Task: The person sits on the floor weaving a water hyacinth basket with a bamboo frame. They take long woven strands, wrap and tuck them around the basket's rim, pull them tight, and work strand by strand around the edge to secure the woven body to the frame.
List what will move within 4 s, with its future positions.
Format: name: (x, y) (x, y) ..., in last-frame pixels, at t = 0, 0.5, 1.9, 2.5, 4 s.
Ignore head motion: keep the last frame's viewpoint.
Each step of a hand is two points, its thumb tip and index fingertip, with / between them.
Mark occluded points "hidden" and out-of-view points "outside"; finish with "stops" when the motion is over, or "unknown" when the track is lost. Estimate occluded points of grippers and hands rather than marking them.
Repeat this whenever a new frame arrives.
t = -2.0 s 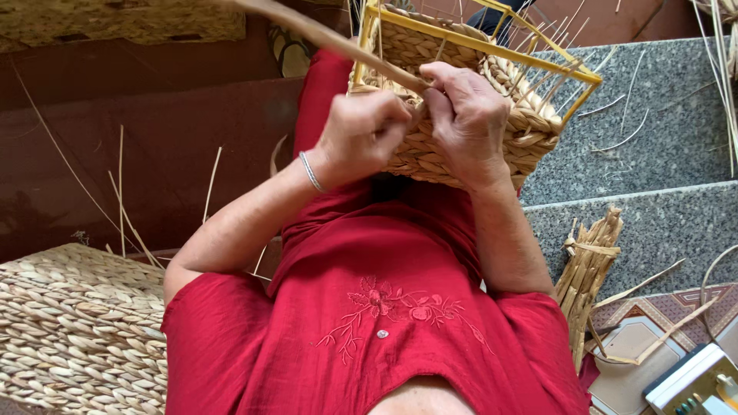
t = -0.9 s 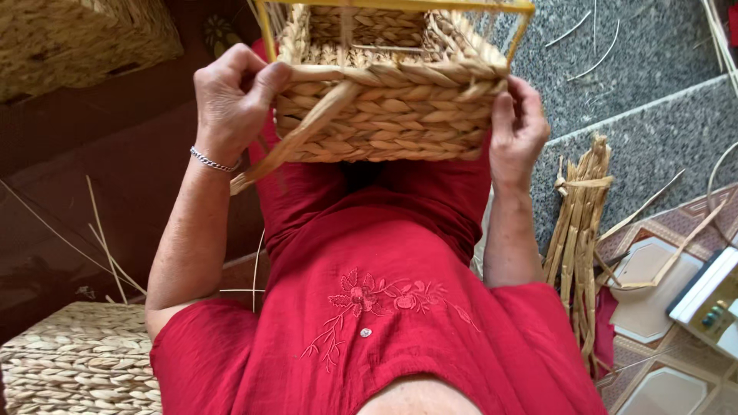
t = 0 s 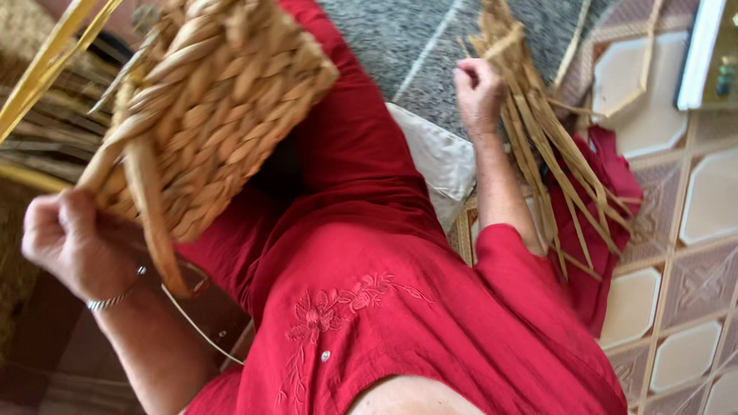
woven water hyacinth basket with yellow frame: (190, 115) (183, 114) (180, 27) (159, 27) (187, 19)
long dried water hyacinth strand: hidden (540, 189) outside (14, 262) (82, 217)
left hand: (75, 193)/(88, 216) (52, 203)/(70, 227) outside (144, 77)/(118, 80) (130, 83)/(117, 83)
right hand: (456, 64)/(460, 62) (507, 102)/(502, 110) (144, 45)/(121, 31) (171, 74)/(157, 70) (145, 61)/(126, 62)

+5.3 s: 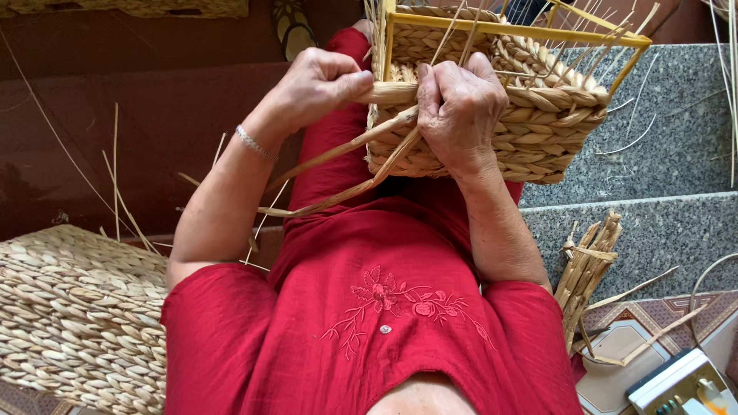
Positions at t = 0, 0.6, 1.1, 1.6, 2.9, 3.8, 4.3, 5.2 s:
woven water hyacinth basket with yellow frame: (490, 95) (489, 112) (486, 110) (493, 105) (444, 119) (454, 114) (473, 101) (484, 90)
long dried water hyacinth strand: (340, 150) (323, 107) (231, 119) (390, 33) (356, 28) (331, 56) (325, 58) (332, 69)
left hand: (374, 81)/(369, 92) (349, 163)/(365, 114) (378, 130)/(379, 113) (332, 121)/(350, 133) (329, 62)/(339, 47) (308, 79)/(306, 52) (316, 66)/(314, 62) (310, 57)/(286, 28)
right hand: (423, 63)/(432, 88) (397, 86)/(393, 63) (388, 102)/(395, 85) (413, 60)/(432, 35) (525, 125)/(534, 110) (538, 127)/(558, 102) (562, 110)/(573, 96) (448, 97)/(447, 86)

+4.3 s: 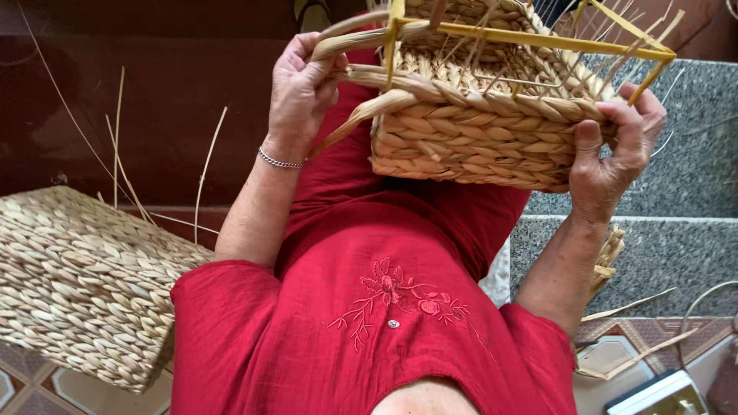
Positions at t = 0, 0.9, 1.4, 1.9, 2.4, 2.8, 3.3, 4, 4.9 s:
woven water hyacinth basket with yellow frame: (490, 104) (504, 95) (506, 95) (505, 96) (509, 89) (554, 50) (476, 79) (464, 104) (457, 100)
long dried water hyacinth strand: (340, 44) (346, 57) (248, 55) (284, 113) (274, 64) (380, 24) (409, 225) (399, 172) (399, 206)
left hand: (330, 51)/(328, 47) (325, 42)/(302, 9) (81, 17)/(158, 45) (378, 125)/(367, 113) (377, 37)/(375, 16) (352, 104)/(353, 92) (366, 34)/(354, 10) (452, 107)/(462, 100) (553, 150)/(548, 146)
right hand: (581, 123)/(595, 109) (464, 99)/(465, 87) (425, 70)/(430, 53) (429, 81)/(431, 69) (417, 68)/(438, 55) outside (652, 115)/(669, 102) (579, 151)/(586, 141) (578, 141)/(578, 139)

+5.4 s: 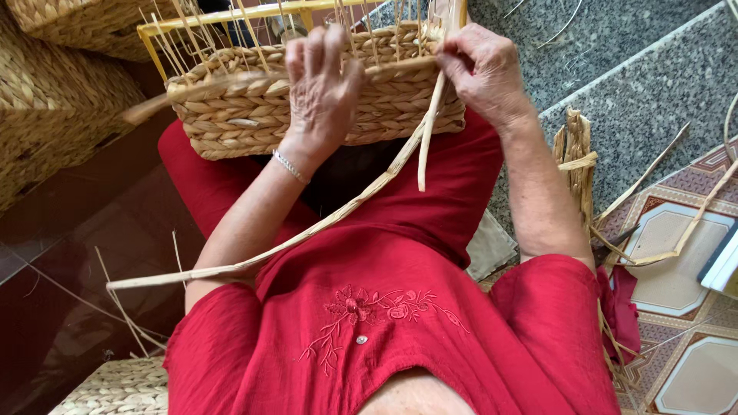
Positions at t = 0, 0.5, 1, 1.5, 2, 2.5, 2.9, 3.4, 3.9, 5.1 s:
woven water hyacinth basket with yellow frame: (314, 88) (313, 84) (313, 82) (311, 80) (314, 80) (314, 78) (314, 79) (312, 76) (312, 78) (323, 74)
long dried water hyacinth strand: (317, 227) (305, 225) (219, 151) (237, 42) (248, 99) (269, 115) (275, 98) (274, 110) (268, 146) (344, 184)
left hand: (349, 73)/(353, 65) (381, 129)/(378, 82) (387, 57)/(392, 36) (429, 39)/(420, 30) (371, 79)/(384, 41) (358, 80)/(345, 69) (365, 126)/(363, 113) (391, 84)/(399, 58) (388, 40)/(401, 47) (367, 93)/(345, 68)
right hand: (440, 58)/(441, 51) (436, 39)/(434, 22) (436, 70)/(424, 52) (440, 52)/(439, 41) (429, 58)/(420, 57) (421, 35)/(429, 28) (415, 31)/(407, 27) (421, 52)/(416, 43) (421, 43)/(410, 38) (411, 32)/(421, 7)

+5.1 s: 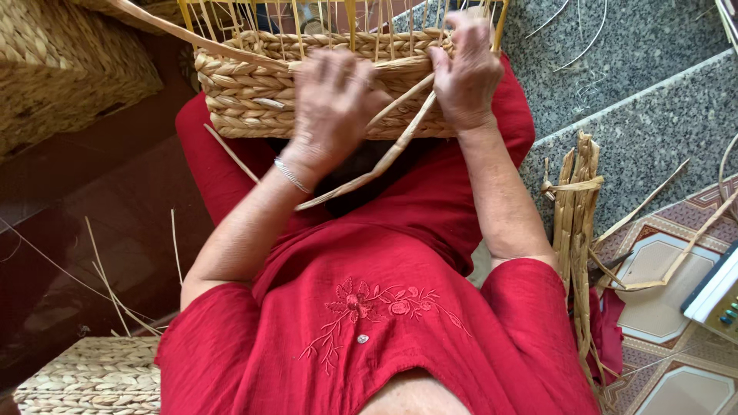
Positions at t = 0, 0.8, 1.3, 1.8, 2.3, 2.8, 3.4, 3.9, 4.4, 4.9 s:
woven water hyacinth basket with yellow frame: (344, 74) (344, 71) (343, 71) (347, 74) (348, 75) (353, 76) (356, 76) (354, 75) (358, 79) (357, 81)
long dried water hyacinth strand: (352, 184) (304, 23) (263, 72) (312, 46) (308, 85) (302, 96) (289, 120) (344, 164) (375, 180) (377, 181)
left hand: (386, 98)/(368, 71) (418, 107)/(428, 86) (430, 44)/(418, 32) (414, 96)/(421, 73) (374, 86)/(373, 74) (316, 102)/(313, 71) (351, 61)/(359, 47) (410, 29)/(399, 24) (378, 83)/(382, 54) (328, 93)/(320, 92)
right hand: (435, 44)/(449, 21) (437, 57)/(434, 49) (436, 56)/(431, 46) (422, 57)/(419, 49) (426, 47)/(427, 54) (423, 45)/(434, 21) (416, 66)/(410, 57) (424, 53)/(420, 46) (414, 65)/(406, 59) (411, 49)/(419, 54)

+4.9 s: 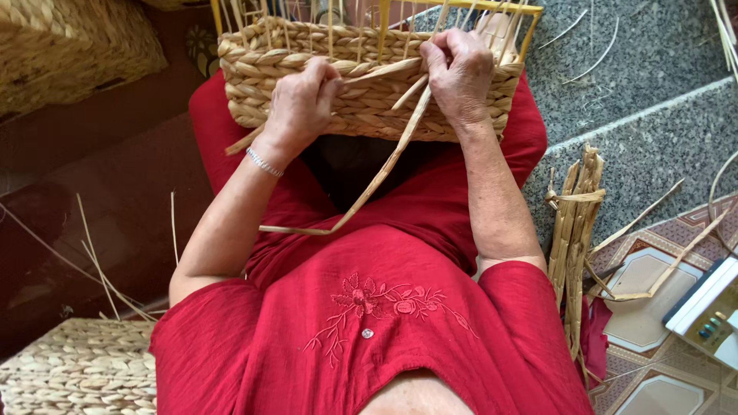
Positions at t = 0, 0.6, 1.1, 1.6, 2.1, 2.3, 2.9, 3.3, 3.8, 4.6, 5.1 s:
woven water hyacinth basket with yellow frame: (369, 71) (369, 75) (373, 73) (374, 74) (374, 78) (365, 83) (366, 87) (379, 79) (380, 76) (375, 80) (365, 83)
long dried water hyacinth strand: (381, 175) (385, 125) (362, 34) (401, 26) (282, 65) (283, 73) (281, 104) (271, 91) (259, 123) (261, 134) (282, 143)
left hand: (340, 81)/(331, 78) (373, 138)/(369, 129) (391, 105)/(397, 89) (412, 38)/(408, 38) (381, 81)/(392, 44) (373, 86)/(383, 66) (369, 157)/(378, 120) (358, 57)/(356, 36) (411, 47)/(395, 24) (383, 54)/(380, 45) (343, 52)/(341, 73)
right hand: (427, 43)/(435, 49) (417, 51)/(409, 42) (424, 65)/(421, 50) (430, 54)/(428, 45) (413, 72)/(410, 65) (399, 60)/(401, 62) (380, 53)/(377, 38) (403, 70)/(396, 53) (400, 35)/(397, 31) (401, 66)/(401, 51) (526, 95)/(535, 86)

